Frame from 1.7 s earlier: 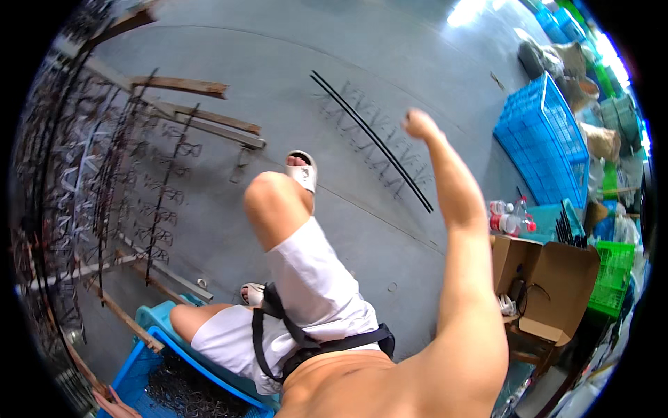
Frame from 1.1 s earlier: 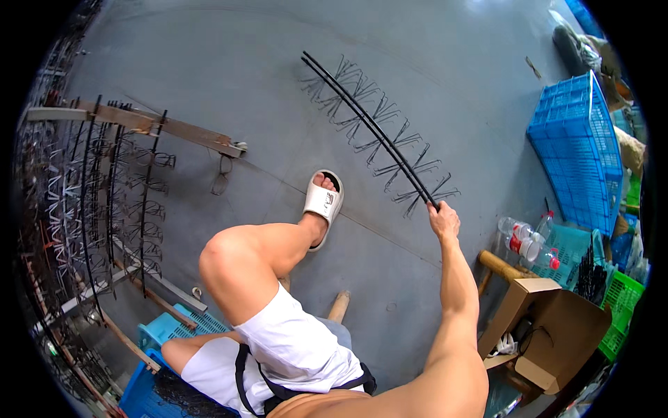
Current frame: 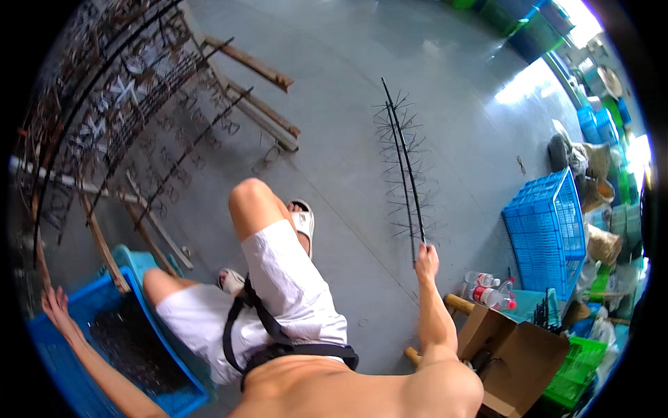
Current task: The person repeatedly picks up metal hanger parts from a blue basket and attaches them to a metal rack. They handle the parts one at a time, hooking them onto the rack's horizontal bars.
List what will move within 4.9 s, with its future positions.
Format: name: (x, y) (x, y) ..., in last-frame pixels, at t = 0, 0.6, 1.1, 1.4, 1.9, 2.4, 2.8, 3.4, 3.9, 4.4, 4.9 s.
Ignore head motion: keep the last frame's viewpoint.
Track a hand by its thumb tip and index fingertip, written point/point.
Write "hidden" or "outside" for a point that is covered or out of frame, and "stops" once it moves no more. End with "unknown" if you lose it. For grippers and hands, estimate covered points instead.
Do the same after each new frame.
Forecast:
black rod with wire hooks: (407, 165) (412, 177) (199, 199) (192, 198) (208, 194) (211, 183) stops
tan eyeglass frame: hidden hidden hidden hidden hidden hidden (118, 334) (211, 196) (264, 94) (259, 93) (246, 100)
tan eyeglass frame: hidden hidden hidden hidden hidden hidden (135, 357) (217, 290) (225, 280) (233, 277) (231, 273)
left hand: (46, 287)/(42, 284) (202, 202)/(218, 196) (123, 261)/(132, 255) (132, 271)/(140, 264) (173, 342)/(165, 343) (146, 360)/(150, 357) (115, 351)/(125, 345) (211, 277)/(212, 273) (222, 293)/(224, 273) (220, 284)/(228, 270) (217, 282)/(226, 274)
right hand: (423, 244)/(424, 250) (528, 288)/(533, 293) (342, 110)/(352, 101) (283, 93)/(286, 85) (282, 96)/(286, 88) (298, 126)/(314, 112) (152, 313)/(144, 298) (229, 211)/(225, 211) (286, 95)/(279, 94) (281, 92)/(275, 92) (267, 101)/(261, 101)

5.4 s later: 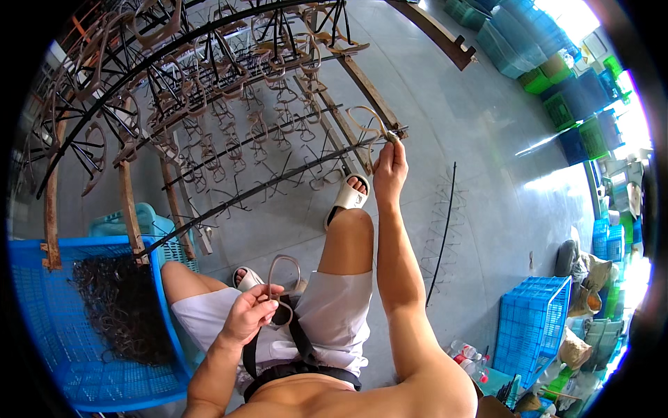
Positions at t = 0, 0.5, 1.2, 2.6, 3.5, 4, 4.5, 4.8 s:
tan eyeglass frame: (282, 289) (294, 244) (331, 148) stops
tan eyeglass frame: hidden hidden hidden (201, 281) (231, 273) (236, 275) (249, 274) (250, 273)
tan eyeglass frame: hidden hidden hidden (200, 300) (221, 296) (227, 297) (241, 295) (241, 292)
tan eyeglass frame: hidden hidden hidden (178, 295) (196, 282) (199, 281) (220, 283) (217, 279)
tan eyeglass frame: hidden hidden hidden (223, 316) (244, 312) (248, 311) (263, 309) (263, 309)
left hand: (273, 302)/(280, 290) (196, 275)/(194, 263) (158, 317)/(150, 315) (176, 310)/(180, 302) (192, 301)/(198, 295) (197, 301)/(202, 296) (211, 298)/(216, 293) (214, 297)/(218, 295)
right hand: (388, 145)/(387, 138) (317, 240)/(310, 236) (358, 157)/(349, 160) (355, 155)/(350, 146) (355, 151)/(349, 150) (359, 170)/(342, 173) (336, 168)/(330, 163) (334, 173)/(360, 157)

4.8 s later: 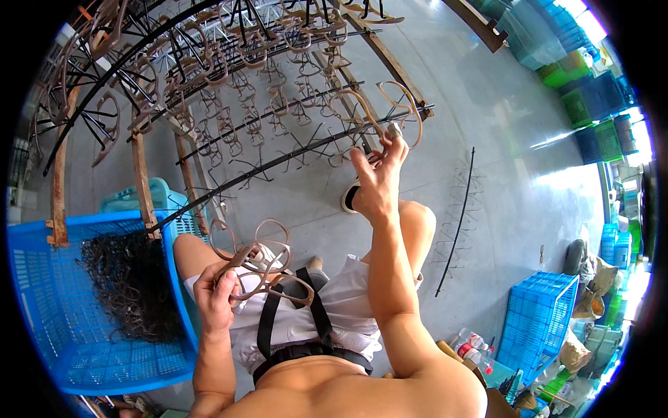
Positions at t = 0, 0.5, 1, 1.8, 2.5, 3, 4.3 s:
tan eyeglass frame: (357, 120) (359, 124) (348, 125) (339, 121) (347, 127) (357, 125) (356, 124)
tan eyeglass frame: (269, 248) (267, 251) (274, 253) (288, 256) (290, 255) (294, 256) (287, 258)
tan eyeglass frame: (259, 268) (258, 270) (264, 273) (275, 274) stops
tan eyeglass frame: (235, 254) (234, 254) (241, 256) (254, 256) (256, 255) (261, 255) (255, 257)
tan eyeglass frame: (282, 285) (280, 288) (286, 289) (295, 291) stops
left hand: (230, 273)/(234, 271) (228, 274)/(233, 270) (237, 277)/(241, 272) (250, 277)/(253, 270) (254, 275)/(256, 269) (258, 275)/(259, 268) (250, 277)/(254, 269)
right hand: (360, 147)/(387, 132) (383, 140)/(373, 146) (356, 143)/(349, 149) (348, 142)/(342, 143) (362, 139)/(355, 142) (380, 138)/(366, 141) (377, 134)/(370, 141)

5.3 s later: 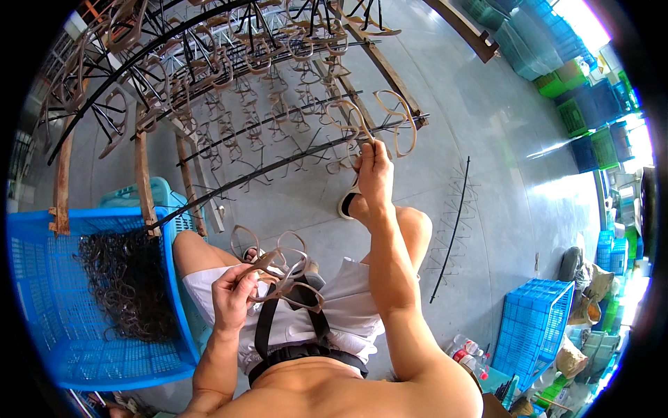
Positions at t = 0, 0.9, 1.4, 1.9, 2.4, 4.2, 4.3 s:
tan eyeglass frame: (288, 259) (232, 274) (244, 295) (266, 314) (280, 288) (296, 228) (307, 208)
tan eyeglass frame: (277, 277) (246, 288) (269, 311) (269, 327) (274, 300) (257, 315) (255, 306)
tan eyeglass frame: (257, 257) (241, 286) (265, 316) (264, 330) (268, 306) (248, 316) (247, 309)
tan eyeglass frame: (292, 293) (266, 299) (273, 318) (263, 350) (277, 349) (261, 324) (260, 315)
left hand: (251, 276)/(255, 270) (235, 289)/(240, 280) (258, 322)/(259, 313) (253, 316)/(258, 310) (256, 310)/(259, 283) (219, 273)/(227, 294) (215, 276)/(222, 293)
right hand: (365, 146)/(363, 148) (264, 265)/(263, 254) (244, 282)/(227, 246) (264, 284)/(273, 280) (273, 257)/(288, 266) (324, 197)/(326, 211) (338, 194)/(335, 206)

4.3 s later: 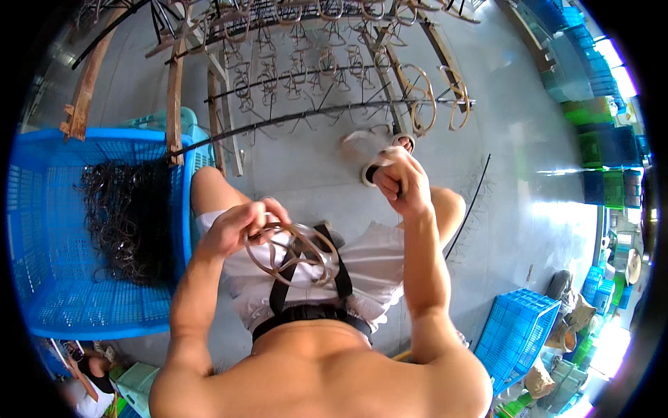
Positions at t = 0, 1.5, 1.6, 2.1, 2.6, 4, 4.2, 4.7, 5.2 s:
tan eyeglass frame: (372, 155) (372, 100) (367, 100) (376, 98) stops
tan eyeglass frame: (292, 251) (280, 231) (278, 229) (271, 236) (290, 202) (328, 103) (327, 102) (314, 105) (323, 105)
tan eyeglass frame: (282, 253) (271, 213) (269, 215) (261, 217) (248, 198) (229, 222) (251, 195) (227, 188) (229, 166)
tan eyeglass frame: (296, 261) (276, 240) (285, 239) (281, 237) (261, 219) (250, 235) (267, 220) (277, 242) (285, 244)
left hand: (253, 210)/(255, 231) (247, 214)/(244, 219) (248, 211)/(245, 221) (246, 206)/(250, 204) (248, 199)/(252, 186) (211, 222)/(221, 220) (212, 228)/(231, 219) (233, 244)/(236, 228) (258, 231)/(259, 214)
right hand: (396, 150)/(391, 161) (384, 114)/(380, 107) (380, 115)/(377, 108) (387, 115)/(388, 107) (326, 180)/(309, 193) (341, 118)/(340, 112) (337, 118)/(338, 110) (326, 119)/(323, 112) (278, 189)/(284, 168)

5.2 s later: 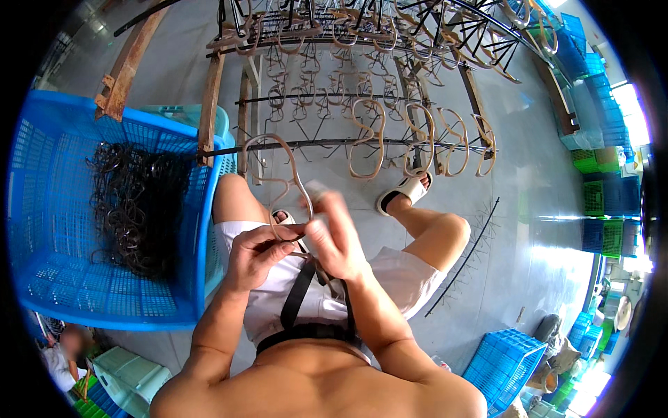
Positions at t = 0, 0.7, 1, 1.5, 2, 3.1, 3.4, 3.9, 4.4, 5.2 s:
tan eyeglass frame: (278, 186) (318, 137) (316, 135) (298, 138) (310, 142) stops
tan eyeglass frame: (313, 266) (276, 235) (264, 197) (266, 185) (267, 183) (352, 176) (352, 177) (358, 176) (354, 226) (273, 152)
left hand: (287, 251)/(291, 234) (248, 207)/(251, 198) (242, 167)/(236, 157) (237, 156)/(243, 152) (235, 152)/(241, 148) (353, 150)/(357, 143) (353, 150)/(356, 146) (348, 176)/(345, 171) (316, 216)/(314, 212) (248, 179)/(244, 163)
right hand: (316, 214)/(323, 194) (332, 157)/(342, 142) (324, 158)/(332, 144) (308, 162)/(316, 141) (325, 170)/(335, 157) (368, 142)/(362, 143) (370, 143)/(361, 144) (393, 193)/(391, 187) (392, 221)/(386, 224) (280, 171)/(286, 163)

